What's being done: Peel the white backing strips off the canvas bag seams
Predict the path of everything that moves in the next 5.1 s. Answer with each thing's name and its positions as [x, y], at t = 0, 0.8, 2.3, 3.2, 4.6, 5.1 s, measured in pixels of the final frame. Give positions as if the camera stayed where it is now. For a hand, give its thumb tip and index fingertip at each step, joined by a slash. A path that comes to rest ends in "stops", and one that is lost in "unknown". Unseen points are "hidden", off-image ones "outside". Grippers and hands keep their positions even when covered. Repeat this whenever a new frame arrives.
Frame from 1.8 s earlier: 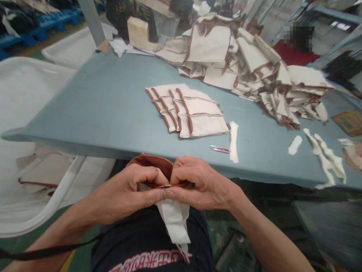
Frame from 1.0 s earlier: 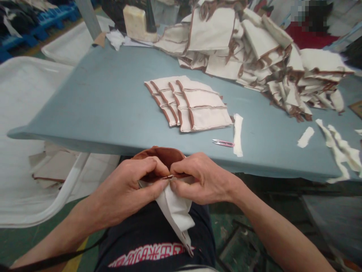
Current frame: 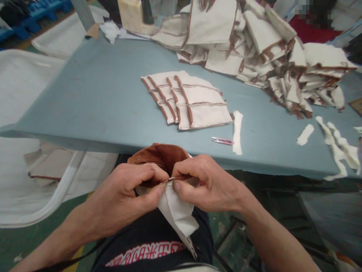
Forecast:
cream canvas bag with brown lining: [171, 195] [177, 202] [178, 200] [176, 210] [168, 216] [180, 216]
left hand: [164, 182]/[168, 192] [160, 187]/[178, 189] [174, 189]/[171, 196] [178, 203]/[159, 210] [179, 271]/outside [180, 239]/[158, 239]
right hand: [180, 183]/[187, 192] [178, 190]/[185, 193] [189, 194]/[186, 200] [180, 200]/[187, 213] [169, 229]/[177, 221] [188, 220]/[179, 214]

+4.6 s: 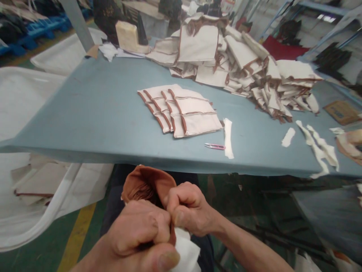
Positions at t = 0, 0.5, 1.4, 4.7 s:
cream canvas bag with brown lining: [167, 215] [178, 215] [162, 205] hidden
left hand: [178, 252]/[153, 264] [178, 232]/[159, 238] [161, 182]/[150, 203] [15, 111]/[23, 116]
right hand: [168, 225]/[176, 222] [184, 215]/[177, 216] [164, 180]/[174, 196] [151, 177]/[154, 183]

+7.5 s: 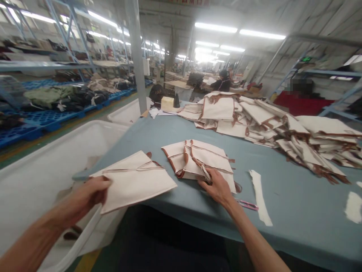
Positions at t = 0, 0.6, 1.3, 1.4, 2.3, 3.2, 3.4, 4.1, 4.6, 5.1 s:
cream canvas bag with brown lining: [136, 181] [185, 243] [199, 227] [197, 230] [193, 259] [180, 252] [178, 257] [183, 247] [189, 252] [180, 256]
left hand: [115, 181]/[103, 192] [188, 212]/[190, 236] [193, 225]/[193, 239] [188, 230]/[190, 243] [192, 245]/[185, 259] [183, 238]/[177, 257] [183, 233]/[172, 254] [181, 221]/[181, 254] [188, 242]/[190, 256] [181, 231]/[180, 246]
right hand: [200, 179]/[202, 170] [215, 263]/[208, 263] [212, 237]/[212, 242] [202, 248]/[208, 249] [191, 244]/[197, 255] [182, 247]/[185, 264] [180, 245]/[188, 266] [191, 247]/[202, 267] [191, 250]/[199, 264] [186, 238]/[184, 209]

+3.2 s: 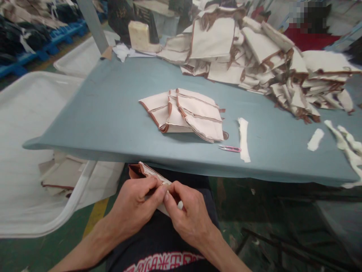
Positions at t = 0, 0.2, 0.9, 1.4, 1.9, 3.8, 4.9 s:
cream canvas bag with brown lining: [162, 196] [160, 201] [163, 194] [170, 196] [158, 203] [172, 205] [171, 203]
left hand: [165, 186]/[160, 201] [164, 181]/[154, 200] [159, 172]/[162, 199] [168, 189]/[171, 199] [159, 181]/[159, 194] [162, 177]/[162, 186] [152, 185]/[173, 182]
right hand: [165, 193]/[169, 204] [162, 192]/[171, 205] [172, 192]/[184, 205] [172, 194]/[181, 204] [163, 188]/[160, 159] [172, 184]/[180, 185] [169, 184]/[175, 186]

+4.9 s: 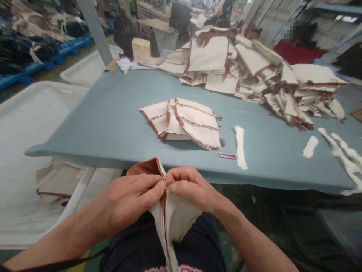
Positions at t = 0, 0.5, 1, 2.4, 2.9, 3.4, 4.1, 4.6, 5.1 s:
cream canvas bag with brown lining: [169, 210] [171, 209] [171, 210] hidden hidden [167, 183] [180, 206] stops
white backing strip: [240, 147] [240, 147] [240, 147] [240, 147] [240, 147] [240, 147] [250, 144] [252, 121] [261, 94]
left hand: [150, 192]/[170, 189] [157, 191]/[174, 190] [166, 182]/[162, 203] unknown
right hand: [167, 191]/[172, 193] [170, 189]/[177, 193] [181, 195]/[185, 202] [250, 167]/[250, 165] [252, 162]/[254, 159] [246, 162]/[246, 163] [261, 159]/[261, 165] [273, 106]/[273, 109] [277, 81]/[279, 82]

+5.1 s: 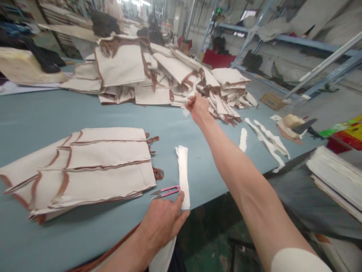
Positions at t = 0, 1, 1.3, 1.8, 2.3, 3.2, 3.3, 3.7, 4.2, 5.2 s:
white backing strip: [188, 108] outside outside outside outside outside outside outside outside outside
left hand: [184, 212]/[182, 193] outside unknown

